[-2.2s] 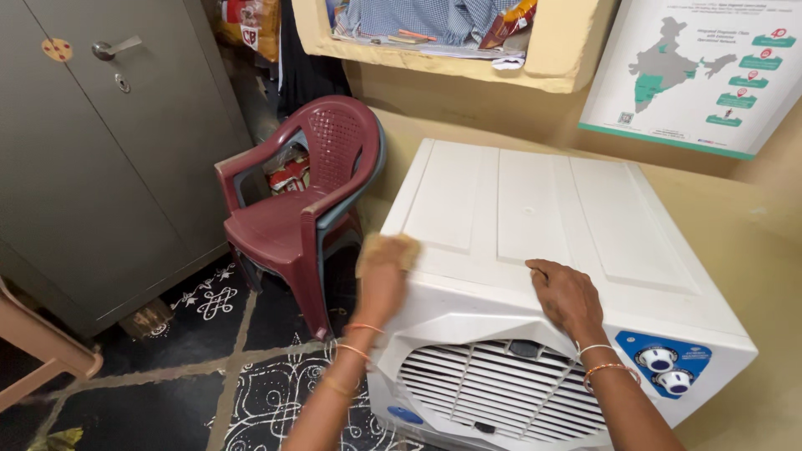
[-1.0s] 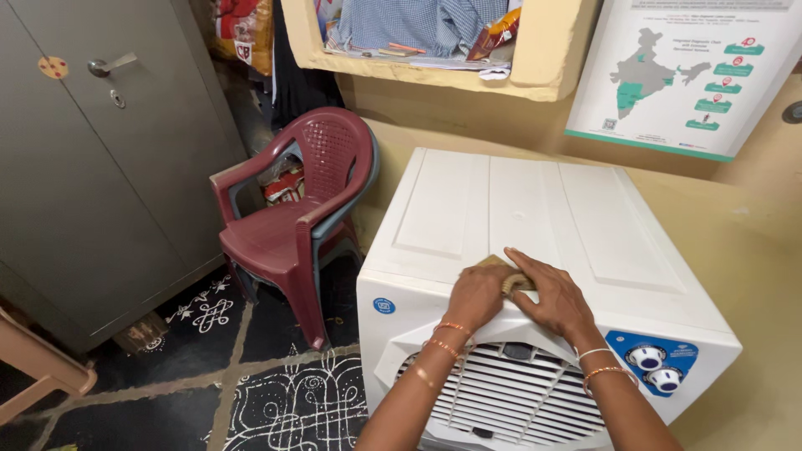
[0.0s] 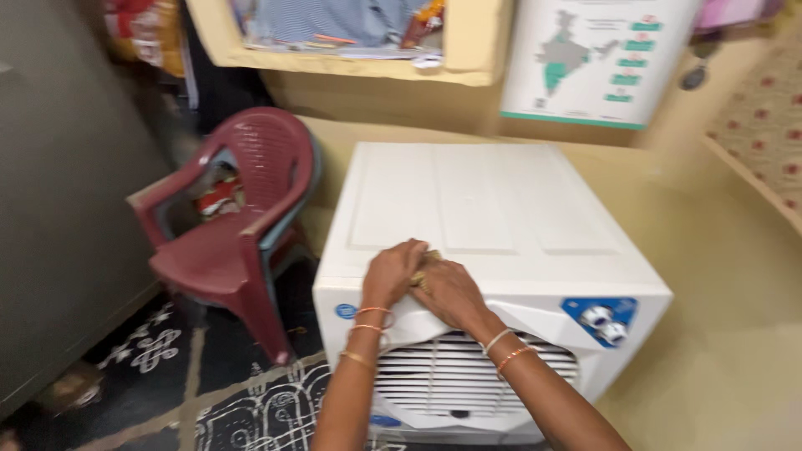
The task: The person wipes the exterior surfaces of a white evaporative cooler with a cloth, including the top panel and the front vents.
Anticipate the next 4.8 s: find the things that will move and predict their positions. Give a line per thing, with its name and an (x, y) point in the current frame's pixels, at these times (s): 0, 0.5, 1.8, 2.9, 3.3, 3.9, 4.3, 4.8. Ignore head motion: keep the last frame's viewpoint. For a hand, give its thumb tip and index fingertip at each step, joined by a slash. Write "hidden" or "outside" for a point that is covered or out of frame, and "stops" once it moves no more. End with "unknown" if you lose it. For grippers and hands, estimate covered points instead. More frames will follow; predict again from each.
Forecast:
olive-brown cleaning cloth: (426, 266) (537, 263) (562, 254) (408, 252) (364, 259) (580, 258) (538, 256) (359, 253)
left hand: (420, 247)/(421, 249) (424, 250)/(421, 253) (409, 245)/(405, 250) (350, 241)/(336, 236) (342, 240)/(340, 233) (362, 276)/(340, 250) (367, 304)/(318, 249) (370, 307)/(316, 252)
right hand: (412, 293)/(414, 284) (536, 281)/(531, 258) (555, 263)/(553, 250) (397, 268)/(398, 244) (349, 274)/(358, 248) (572, 270)/(580, 257) (526, 271)/(536, 248) (346, 274)/(349, 244)

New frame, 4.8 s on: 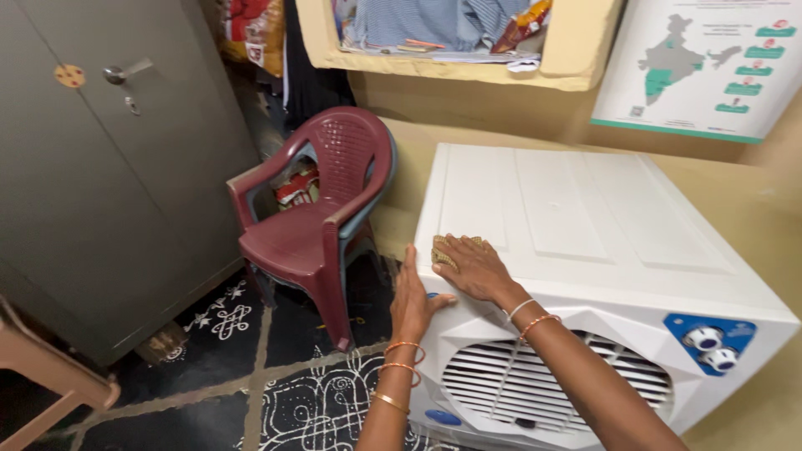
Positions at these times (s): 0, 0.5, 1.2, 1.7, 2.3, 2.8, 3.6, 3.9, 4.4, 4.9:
olive-brown cleaning cloth: (446, 249) (430, 257) (456, 253) (626, 268) (690, 282) (509, 288) (571, 319) (607, 329) (637, 344) (689, 391)
left hand: (454, 303)/(408, 244) (445, 298)/(402, 247) (449, 304)/(418, 252) (447, 303)/(416, 256) (447, 300)/(437, 245) (446, 303)/(443, 246) (463, 321)/(460, 254) (545, 344)/(568, 276) (565, 345)/(588, 278) (567, 345)/(590, 278)
right hand: (434, 268)/(436, 240) (426, 283)/(418, 250) (452, 263)/(449, 240) (622, 275)/(618, 257) (689, 287)/(688, 268) (491, 325)/(492, 278) (555, 347)/(560, 307) (589, 347)/(599, 315) (615, 358)/(627, 331) (671, 396)/(695, 379)

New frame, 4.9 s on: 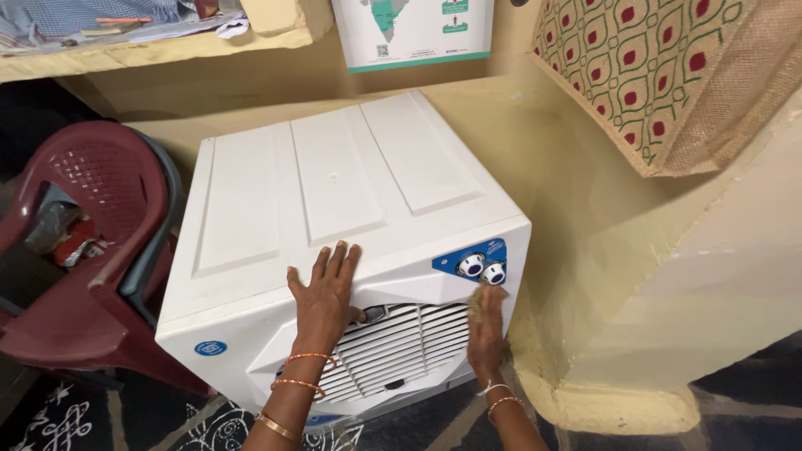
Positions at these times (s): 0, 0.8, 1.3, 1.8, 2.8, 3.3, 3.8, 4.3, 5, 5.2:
olive-brown cleaning cloth: (485, 299) (480, 294) (525, 265) (483, 268) (403, 276) (428, 268) (415, 267) (343, 287) (210, 358) (233, 374)
left hand: (359, 320)/(355, 247) (360, 319)/(357, 247) (363, 319)/(357, 247) (363, 317)/(358, 246) (358, 312)/(351, 244) (357, 313)/(350, 241) (349, 316)/(340, 246) (321, 341)/(307, 306) (228, 391)/(222, 387) (251, 406)/(249, 403)
right hand: (473, 311)/(487, 286) (463, 312)/(479, 288) (531, 257)/(526, 245) (477, 275)/(494, 255) (380, 304)/(379, 269) (398, 291)/(410, 254) (406, 305)/(404, 260) (347, 325)/(321, 294) (231, 387)/(191, 373) (249, 402)/(219, 391)

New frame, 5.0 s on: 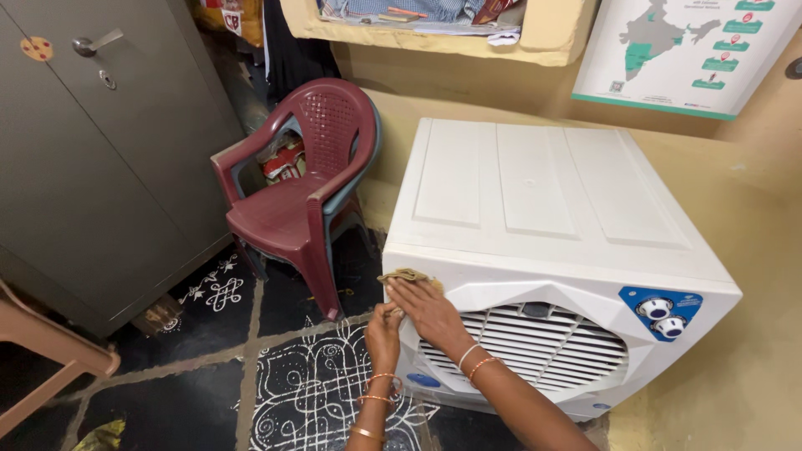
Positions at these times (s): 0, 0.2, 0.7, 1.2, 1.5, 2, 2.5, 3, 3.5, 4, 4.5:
olive-brown cleaning cloth: (406, 279) (408, 301) (489, 287) (549, 288) (469, 289) (571, 298) (506, 286) (465, 278) (427, 303) (511, 290) (433, 254)
left hand: (401, 312)/(396, 307) (405, 333)/(402, 330) (483, 321)/(480, 313) (501, 322)/(499, 297) (455, 322)/(451, 295) (444, 293)/(441, 253) (438, 287)/(435, 245) (447, 276)/(434, 247) (431, 266)/(426, 243) (403, 275)/(426, 240) (414, 251)/(423, 245)
right hand: (412, 308)/(390, 284) (412, 328)/(393, 309) (504, 317)/(480, 289) (539, 316)/(543, 282) (477, 319)/(457, 292) (580, 324)/(561, 291) (502, 311)/(489, 283) (469, 302)/(446, 284) (421, 335)/(409, 316) (516, 315)/(498, 287) (425, 288)/(409, 269)

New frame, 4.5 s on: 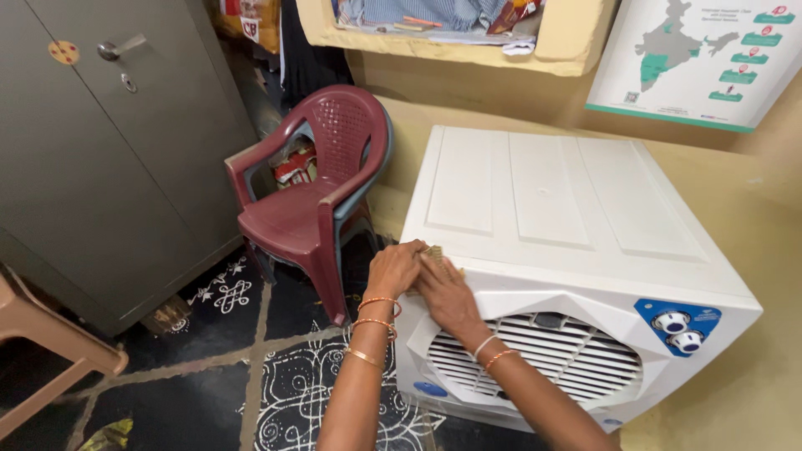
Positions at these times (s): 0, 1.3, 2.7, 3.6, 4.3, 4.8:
olive-brown cleaning cloth: (435, 256) (574, 278) (685, 270) (507, 252) (486, 276) (607, 335)
left hand: (416, 253)/(425, 247) (437, 290)/(427, 236) (585, 313)/(588, 260) (464, 275)/(472, 241) (419, 269)/(423, 238) (454, 292)/(437, 240)
right hand: (426, 290)/(411, 271) (567, 304)/(567, 268) (654, 274)/(673, 257) (474, 261)/(482, 239) (463, 305)/(453, 274) (589, 351)/(597, 327)

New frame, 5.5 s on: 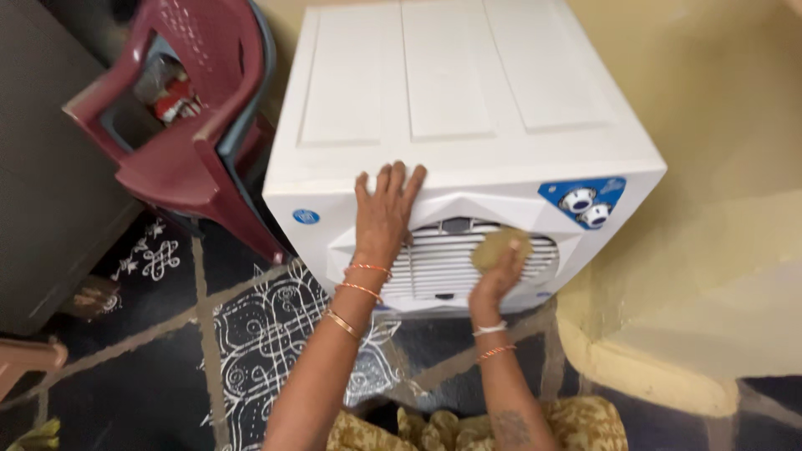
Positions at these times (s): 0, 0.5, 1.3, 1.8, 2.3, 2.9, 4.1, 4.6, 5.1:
olive-brown cleaning cloth: (501, 248) (549, 278) (538, 258) (429, 262) (528, 265) (421, 272) (420, 281) (517, 281) (414, 292)
left hand: (408, 243)/(419, 166) (410, 242)/(416, 164) (428, 220)/(410, 176) (426, 216)/(410, 175) (426, 218)/(412, 177) (423, 216)/(409, 176) (423, 212)/(413, 175) (418, 207)/(413, 173) (417, 205)/(412, 171)
right hand: (516, 245)/(517, 237) (558, 277)/(556, 268) (534, 260)/(541, 250) (421, 273)/(423, 261) (523, 267)/(534, 257) (409, 276)/(417, 272) (418, 280)/(424, 278) (532, 283)/(530, 276) (416, 292)/(422, 286)

